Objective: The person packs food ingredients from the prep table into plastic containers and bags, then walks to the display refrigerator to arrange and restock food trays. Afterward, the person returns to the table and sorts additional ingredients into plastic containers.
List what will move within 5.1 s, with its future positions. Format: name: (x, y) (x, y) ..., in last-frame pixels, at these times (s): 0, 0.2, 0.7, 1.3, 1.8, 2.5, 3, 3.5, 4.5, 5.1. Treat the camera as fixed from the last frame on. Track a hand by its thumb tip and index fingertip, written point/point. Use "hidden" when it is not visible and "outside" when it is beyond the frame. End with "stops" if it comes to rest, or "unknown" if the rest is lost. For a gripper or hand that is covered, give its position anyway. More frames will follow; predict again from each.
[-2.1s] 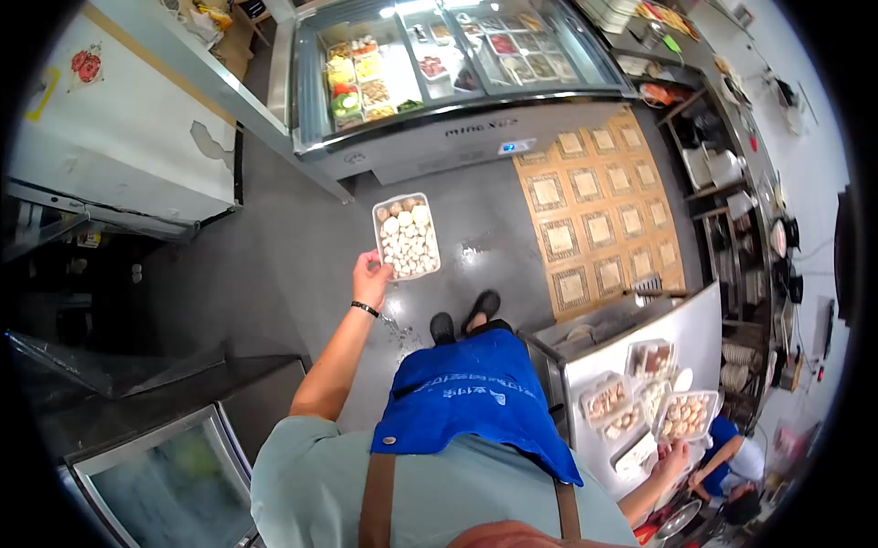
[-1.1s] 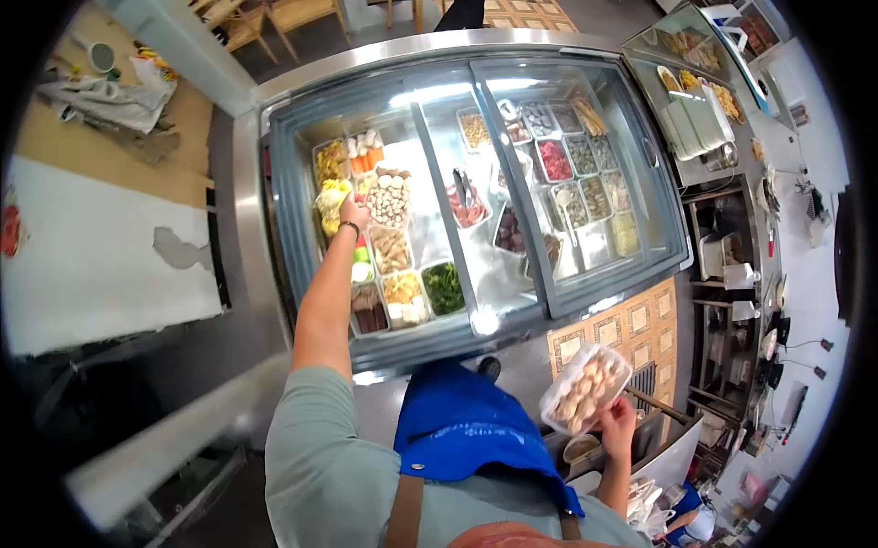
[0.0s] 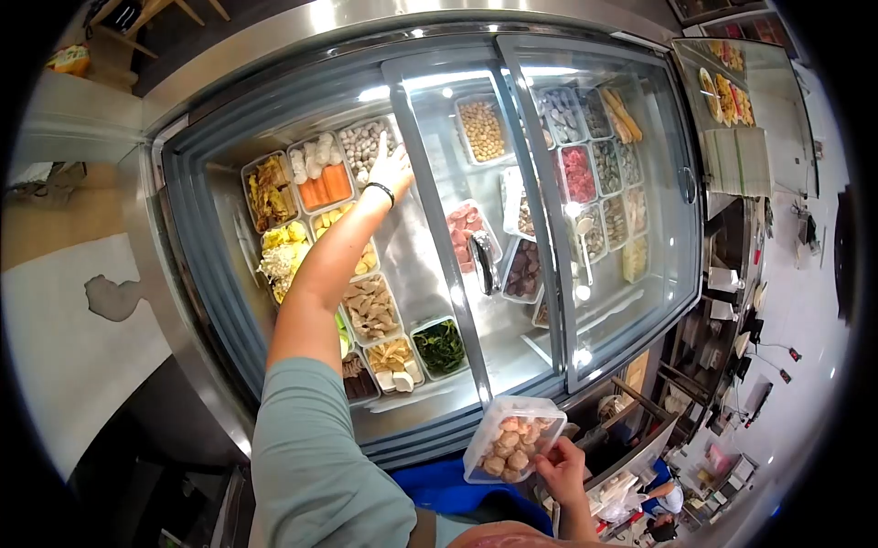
clear tray of brown meatballs: (513, 441) (477, 426) (371, 326) (397, 255) (404, 233) (404, 224) (404, 218) (402, 221) (406, 223) (410, 225)
left hand: (408, 174)/(417, 157) (403, 180)/(407, 158) (345, 337)/(335, 332) (376, 266)/(366, 268) (393, 248)/(382, 253) (404, 235)/(409, 219) (412, 239)/(416, 223) (407, 248)/(420, 229) (402, 246)/(404, 226) (407, 249)/(403, 247)
right hand: (537, 458)/(540, 445) (504, 438)/(510, 432) (407, 335)/(415, 331) (455, 293)/(462, 289) (421, 259)/(422, 262) (412, 255)/(414, 259) (412, 255)/(415, 259) (409, 257)/(411, 261) (428, 257)/(426, 266) (477, 262)/(474, 265)

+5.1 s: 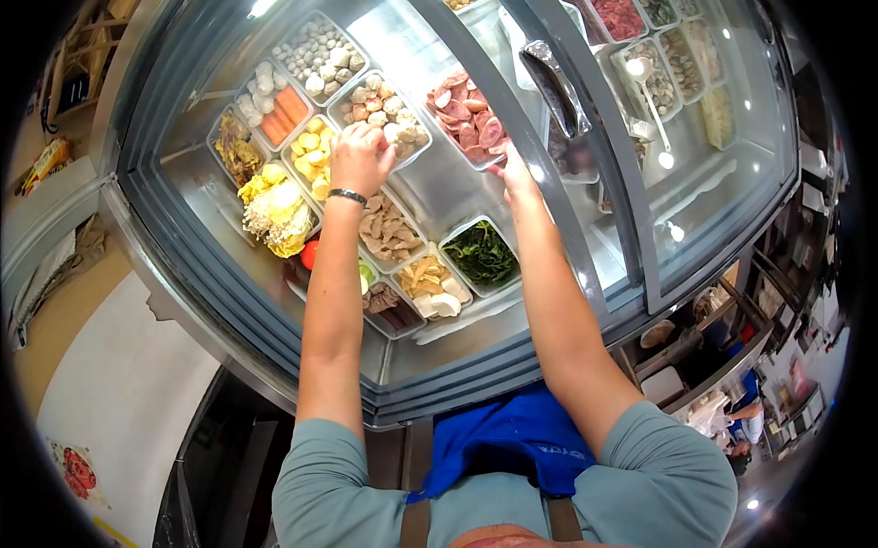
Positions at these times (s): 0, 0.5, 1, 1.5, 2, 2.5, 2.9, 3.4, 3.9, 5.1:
tray of pink meat slices: (468, 118) (485, 198) (444, 207) (442, 200) (438, 192) stops
tray of dark sausage slices: (572, 151) (572, 151) (572, 151) (572, 151) (572, 151) (572, 151) (572, 151) (572, 151) (572, 151) (480, 144)
left hand: (391, 149)/(382, 148) (408, 163)/(400, 166) (401, 168)/(394, 169) (394, 169)/(387, 170) (406, 163)/(398, 166) (368, 102)/(375, 83) (356, 116)/(364, 98) (389, 153)/(390, 124) (342, 112)/(336, 118) (417, 189)/(416, 195)
right hand: (507, 139)/(505, 143) (516, 235)/(527, 236) (472, 241)/(480, 240) (479, 229)/(488, 231) (467, 223)/(482, 224) (403, 138)/(410, 129) (405, 136)/(412, 119) (412, 132)/(411, 115) (497, 144)/(502, 141) (503, 174)/(509, 174)

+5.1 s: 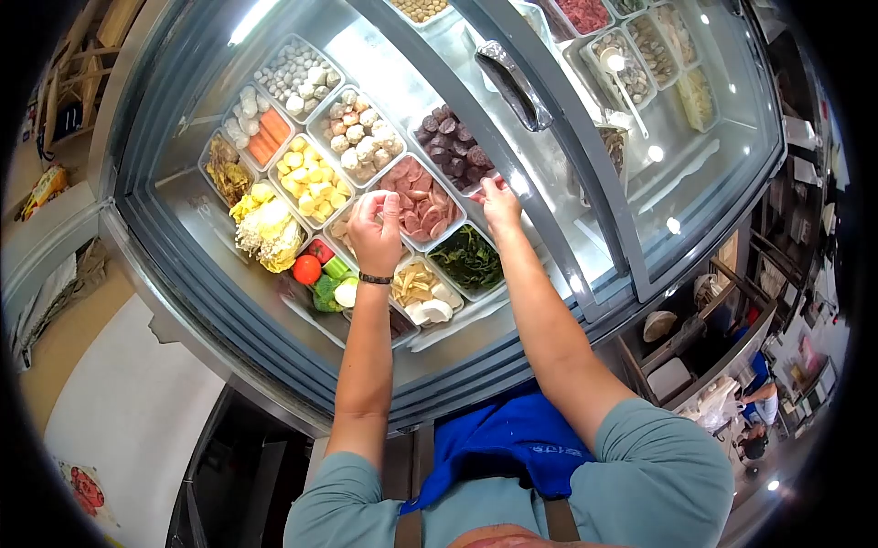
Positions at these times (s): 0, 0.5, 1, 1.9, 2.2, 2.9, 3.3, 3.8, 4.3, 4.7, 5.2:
tray of dark sausage slices: (456, 149) (418, 87) stops
tray of halved small eggs: hidden hidden hidden (511, 45) (511, 45) (440, 174) (471, 164) (484, 166) (476, 150) (480, 161) (480, 161)
tray of pale beige meat pieces: hidden (521, 35) (514, 40) (500, 157) (500, 157) (508, 128) (545, 100) (545, 100) (545, 100) (543, 102) (524, 80)
left hand: (394, 197)/(394, 203) (408, 180)/(412, 183) (464, 59)/(471, 65) (501, 81)/(486, 74) (492, 64)/(482, 62) (431, 202)/(419, 203) (459, 190)/(447, 191) (438, 124)/(436, 124) (433, 125)/(430, 124) (532, 141)/(528, 120) (590, 155)/(579, 145)
right hand: (482, 177)/(488, 177) (451, 150)/(457, 154) (529, 381)/(530, 370) (582, 374)/(589, 362) (549, 378)/(554, 366) (527, 164)/(517, 173) (514, 188)/(519, 187) (520, 191)/(526, 187) (508, 179)/(512, 176) (493, 242)/(505, 232) (592, 393)/(591, 380)

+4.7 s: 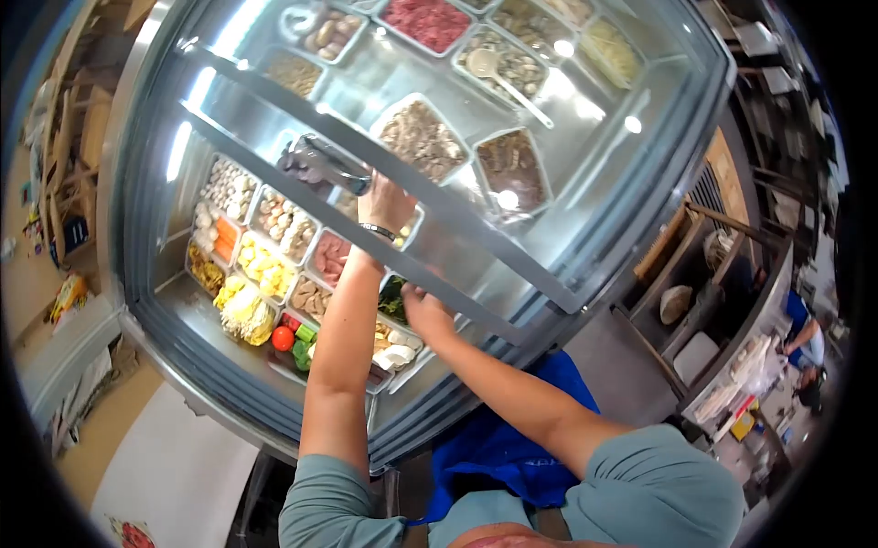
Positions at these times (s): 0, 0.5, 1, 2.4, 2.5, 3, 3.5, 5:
tray of pale beige meat pieces: (421, 140) (398, 126) (398, 126) hidden hidden hidden hidden hidden
left hand: (413, 185)/(401, 167) (482, 173)/(468, 167) (457, 245)/(457, 242) (494, 384)/(489, 369) (562, 399)/(573, 389) (678, 430)/(685, 427) (694, 428)/(698, 422) (750, 395)/(750, 393)
right hand: (407, 288)/(419, 275) (513, 422)/(513, 409) (563, 423)/(563, 412) (600, 479)/(601, 476) (603, 480)/(603, 478) (593, 484)/(594, 483) (542, 486)/(537, 487) (732, 507)/(733, 509)

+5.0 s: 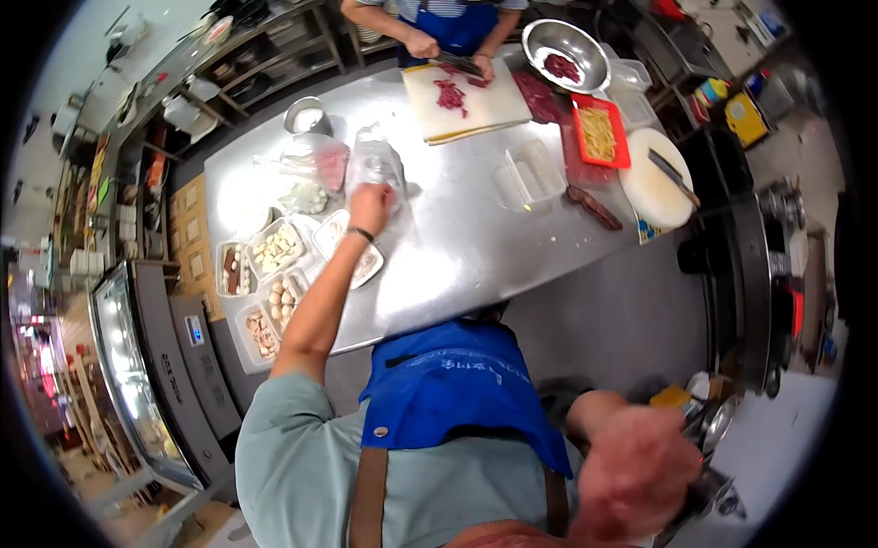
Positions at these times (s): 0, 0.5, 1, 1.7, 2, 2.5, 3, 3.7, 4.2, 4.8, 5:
translucent plastic carrier bag: (375, 167) (421, 209) (413, 205) stops
long dark sausage: (594, 208) (594, 208) (591, 205) (431, 317) (279, 352) (158, 388) (165, 295) (254, 203) (220, 197) stops
left hand: (390, 196)/(388, 194) (460, 255)/(456, 231) (416, 345)/(398, 322) (333, 440)/(320, 438) (252, 426)/(244, 424) (274, 486)/(276, 485) (171, 388)/(173, 388) (145, 238)/(147, 238) (173, 126)/(172, 129) stops
right hand: (585, 505)/(628, 510) (594, 239)/(600, 222) (594, 215)/(601, 207) (433, 324)/(437, 323) (273, 357)/(279, 355) (155, 392)/(163, 384) (154, 297)/(159, 299) (234, 198)/(249, 203) (195, 231)/(203, 223) (164, 191)/(172, 191) (164, 198)/(172, 199)

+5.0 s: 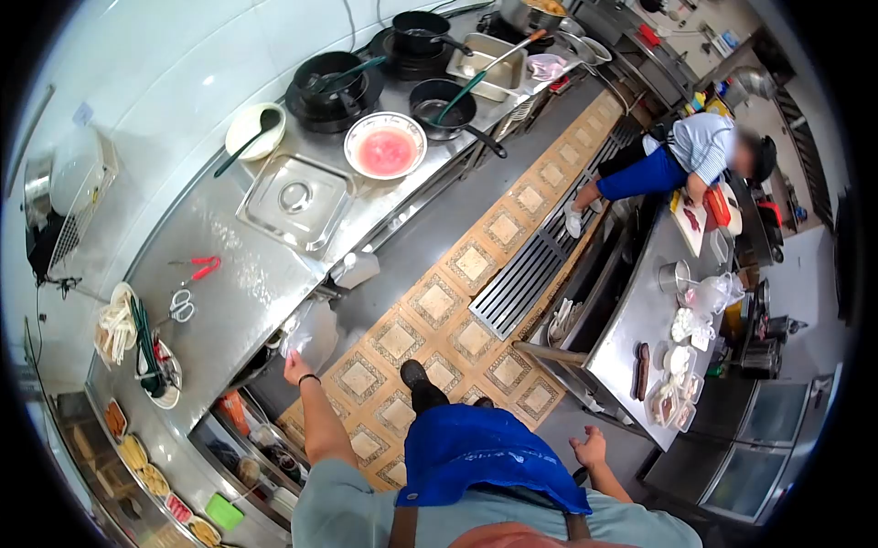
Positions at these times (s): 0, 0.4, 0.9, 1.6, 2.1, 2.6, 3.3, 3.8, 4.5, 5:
long dark sausage: (641, 371) (641, 371) (641, 371) (641, 371) (640, 364) (649, 372) (637, 391) (639, 457) (651, 519) (694, 498)
small clear plastic bag: (307, 336) (317, 379) (458, 364) (588, 359) (613, 364) (642, 369) (640, 390) (638, 454) (651, 519) (696, 495)
left hand: (293, 349)/(291, 351) (317, 389)/(328, 380) (443, 381)/(441, 388) (557, 374)/(556, 357) (607, 357)/(602, 349) (639, 356)/(635, 351) (657, 374)/(658, 376) (655, 425)/(650, 424) (664, 523)/(664, 519) (703, 492)/(700, 494)
right hand: (572, 442)/(588, 430) (570, 451)/(584, 445) (550, 397)/(552, 375) (602, 382)/(601, 374) (632, 372)/(644, 367) (650, 373)/(646, 370) (632, 404)/(641, 393) (629, 485)/(628, 482) (648, 514)/(649, 507) (689, 510)/(694, 500)

